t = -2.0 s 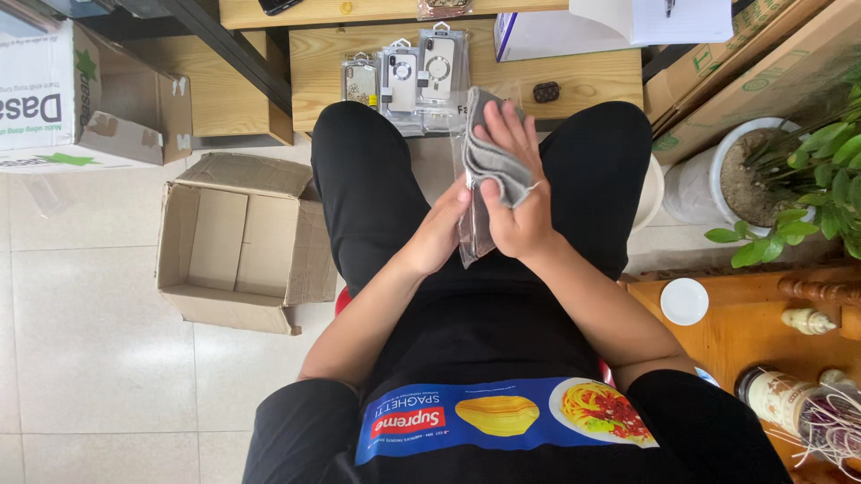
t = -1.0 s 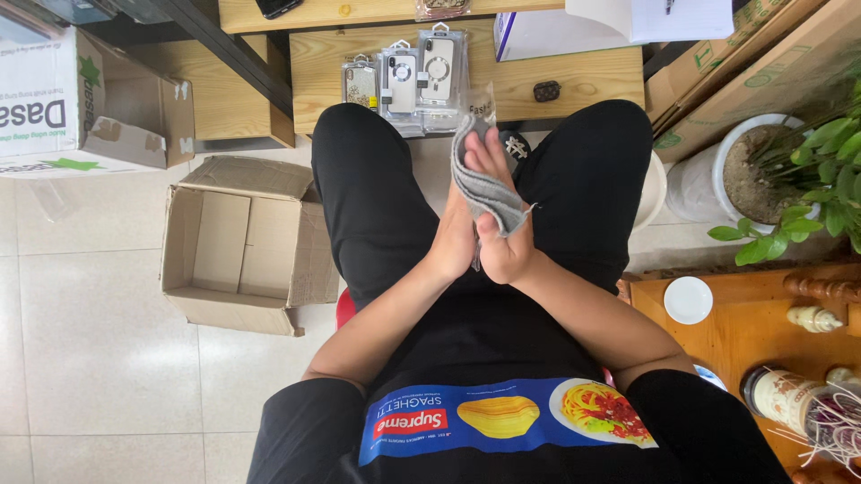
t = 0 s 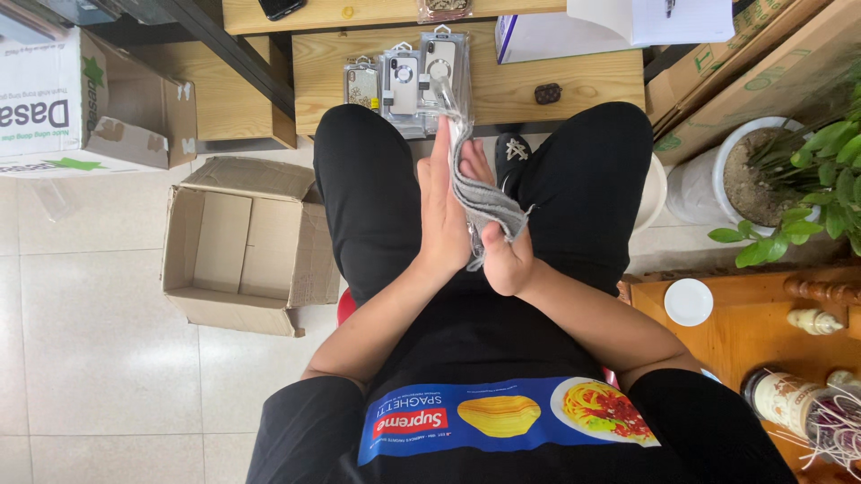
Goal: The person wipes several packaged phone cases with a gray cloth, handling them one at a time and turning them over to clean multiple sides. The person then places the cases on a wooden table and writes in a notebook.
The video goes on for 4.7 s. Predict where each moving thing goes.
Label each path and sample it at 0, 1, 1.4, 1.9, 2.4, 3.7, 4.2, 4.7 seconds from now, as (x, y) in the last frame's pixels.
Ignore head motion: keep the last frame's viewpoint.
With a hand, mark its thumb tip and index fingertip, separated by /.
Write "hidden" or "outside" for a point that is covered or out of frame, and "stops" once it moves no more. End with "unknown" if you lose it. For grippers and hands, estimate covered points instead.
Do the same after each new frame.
gray cloth: (480, 195) (448, 237) (483, 225) (460, 185) (436, 236) (483, 224) (457, 184) (467, 193)
floral phone case in clear plastic bag: (455, 155) (414, 136) (401, 153) (447, 161) (400, 138) (405, 161) (452, 237) (455, 255)
left hand: (452, 181)/(439, 125) (398, 150)/(403, 123) (365, 143)/(423, 144) (424, 178)/(458, 167) (365, 148)/(420, 125) (383, 148)/(369, 110) (469, 207)/(467, 147) (464, 235)/(474, 204)
right hand: (492, 234)/(463, 173) (449, 276)/(417, 228) (524, 214)/(516, 207) (451, 256)/(426, 188) (439, 287)/(404, 249) (481, 219)/(466, 241) (444, 245)/(420, 201) (453, 253)/(426, 211)

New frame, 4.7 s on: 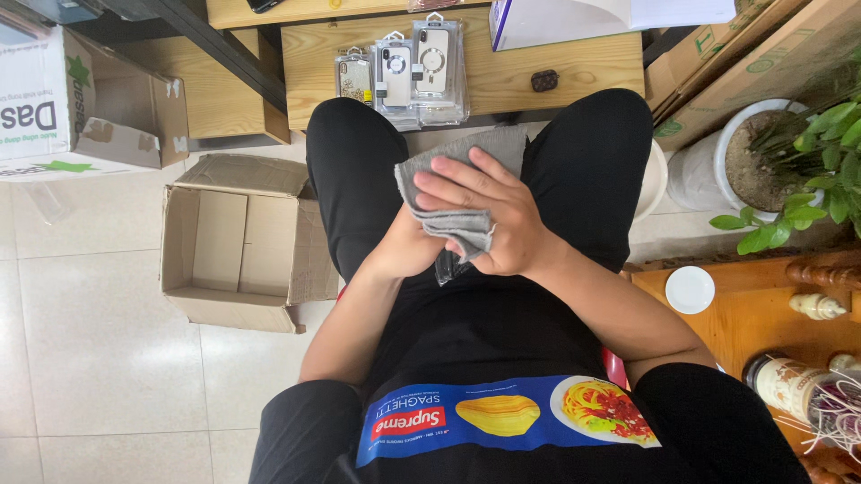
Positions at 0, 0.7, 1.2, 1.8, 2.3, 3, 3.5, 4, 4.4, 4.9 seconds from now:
gray cloth: (457, 188) (532, 157) (469, 181) (528, 166) (476, 182) (456, 190) (500, 161) (501, 193) (483, 199) (457, 173)
floral phone case in clear plastic bag: (449, 249) (443, 226) (454, 245) (449, 224) (455, 241) (450, 243) (459, 233) (445, 178) (434, 153) (454, 142)
left hand: (458, 229)/(468, 197) (456, 220)/(452, 156) (465, 224)/(470, 180) (454, 211)/(449, 144) (466, 212)/(468, 153) (469, 230)/(464, 177) (468, 228)/(455, 157) (432, 165)/(401, 134) (426, 173)/(430, 138) (417, 170)/(464, 157)
right hand: (444, 251)/(416, 208) (533, 163)/(517, 144) (457, 219)/(443, 177) (529, 179)/(520, 148) (471, 204)/(460, 162) (439, 254)/(416, 203) (502, 185)/(490, 150) (519, 165)/(486, 156) (477, 239)/(460, 174) (439, 226)/(427, 170)

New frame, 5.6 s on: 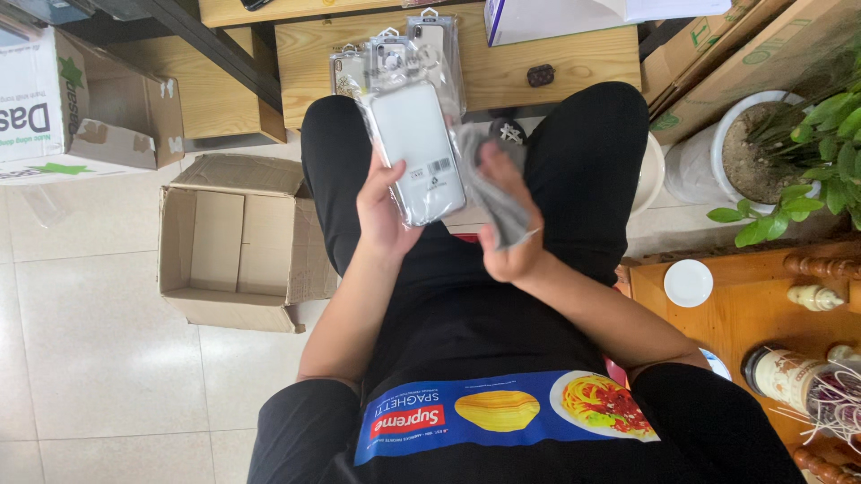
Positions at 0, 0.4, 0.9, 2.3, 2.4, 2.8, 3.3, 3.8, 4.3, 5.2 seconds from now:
gray cloth: (490, 191) (486, 184) (508, 169) (482, 175) (450, 187) (455, 197) (516, 154) (465, 191) (502, 176) (472, 195)
floral phone case in clear plastic bag: (414, 148) (443, 165) (425, 145) (455, 218) (463, 154) (476, 155) (448, 193) (456, 200) (465, 209) (456, 258)
left hand: (409, 169)/(396, 111) (432, 192)/(431, 139) (409, 157)/(411, 116) (452, 205)/(468, 183) (465, 195)/(483, 178) (460, 220)/(473, 206) (451, 196)/(456, 143) (462, 215)/(477, 214) (475, 229)/(489, 193) (468, 241)/(479, 214)
right hand: (489, 232)/(478, 172) (472, 221)/(478, 159) (498, 216)/(490, 148) (466, 225)/(467, 156) (433, 238)/(419, 188) (438, 250)/(419, 204) (517, 173)/(496, 145) (453, 226)/(439, 178) (500, 195)/(474, 156) (458, 248)/(430, 205)

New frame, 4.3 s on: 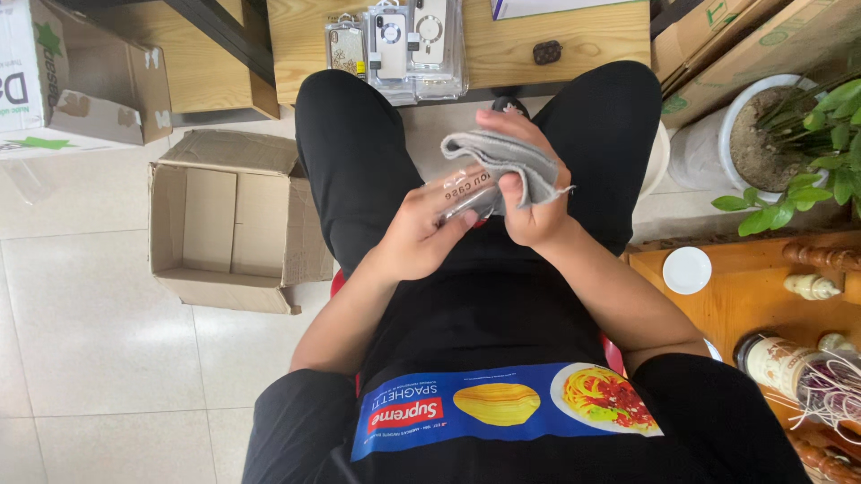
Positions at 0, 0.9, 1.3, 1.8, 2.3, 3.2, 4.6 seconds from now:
gray cloth: (509, 161) (476, 181) (483, 175) (529, 152) (494, 138) (510, 163) (454, 189)
floral phone case in clear plastic bag: (468, 195) (457, 245) (457, 235) (436, 194) (457, 211) (409, 147) (448, 122)
left hand: (478, 216)/(494, 179) (469, 227)/(481, 200) (460, 225)/(469, 171) (441, 190)/(425, 114) (468, 207)/(457, 139) (411, 149)/(395, 108) (395, 127)/(455, 111)
right hand: (507, 182)/(478, 138) (461, 236)/(432, 191) (478, 222)/(448, 185) (538, 164)/(527, 131) (482, 166)/(490, 108) (497, 148)/(486, 143) (433, 247)/(419, 192)

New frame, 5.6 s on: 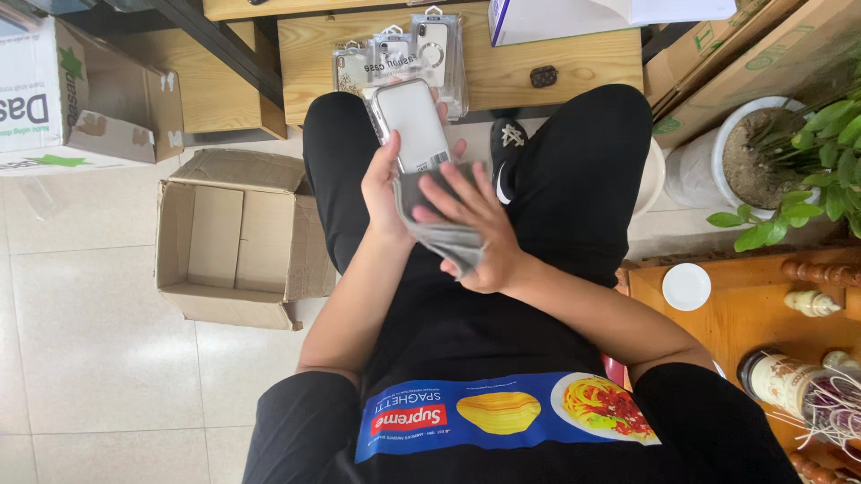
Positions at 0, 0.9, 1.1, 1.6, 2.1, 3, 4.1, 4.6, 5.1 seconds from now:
gray cloth: (441, 218) (509, 132) (490, 184) (485, 185) (526, 152) (502, 187) (507, 188) (481, 169) (511, 169)
floral phone case in clear plastic bag: (409, 128) (474, 208) (437, 171) (450, 169) (432, 134) (403, 128) (410, 128) (473, 161) (459, 168)
left hand: (395, 130)/(421, 106) (474, 182)/(475, 154) (412, 140)/(420, 113) (445, 165)/(427, 120) (422, 163)/(361, 115) (423, 149)/(412, 131) (402, 148)/(413, 123) (455, 199)/(496, 225) (445, 187)/(467, 173)
right hand: (441, 279)/(411, 216) (526, 110)/(494, 109) (498, 219)/(472, 163) (480, 213)/(455, 164) (564, 163)/(545, 133) (496, 209)/(496, 152) (493, 242)/(486, 177) (455, 211)/(448, 156) (498, 209)/(490, 144)

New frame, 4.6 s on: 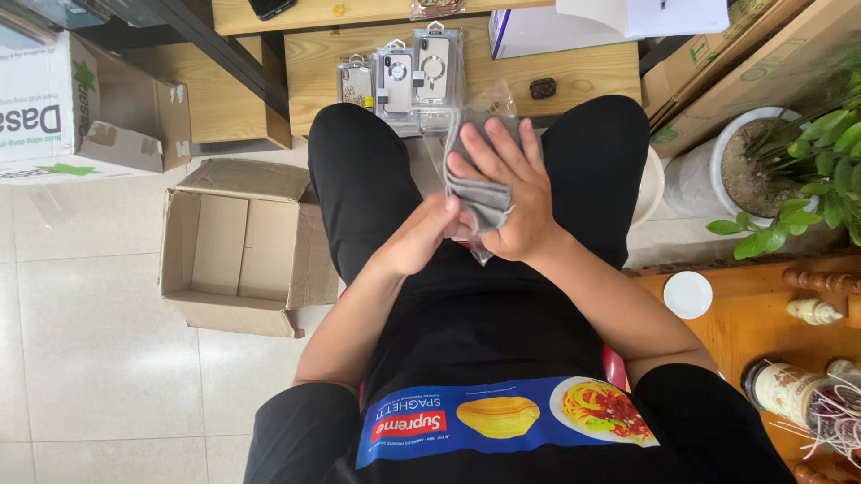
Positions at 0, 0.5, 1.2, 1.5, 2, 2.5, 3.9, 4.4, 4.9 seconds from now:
gray cloth: (482, 175) (510, 174) (466, 189) (461, 200) (464, 214) (519, 160) (520, 178) (467, 202) (473, 206)
floral phone case in clear plastic bag: (474, 168) (461, 175) (461, 230) (459, 220) (455, 201) (451, 178) (416, 146) (372, 133) (410, 162)
left hand: (456, 204)/(496, 230) (447, 194)/(468, 180) (472, 227)/(475, 197) (463, 209)/(466, 215) (470, 229)/(466, 235) (458, 197)/(464, 168) (451, 177)/(438, 156) (411, 164)/(401, 149) (391, 145)/(425, 119)
right hand: (456, 216)/(449, 162) (498, 213)/(490, 151) (456, 229)/(436, 180) (463, 231)/(435, 186) (455, 243)/(431, 191) (537, 154)/(519, 162) (512, 172)/(497, 150) (483, 189)/(467, 187) (438, 227)/(442, 206)

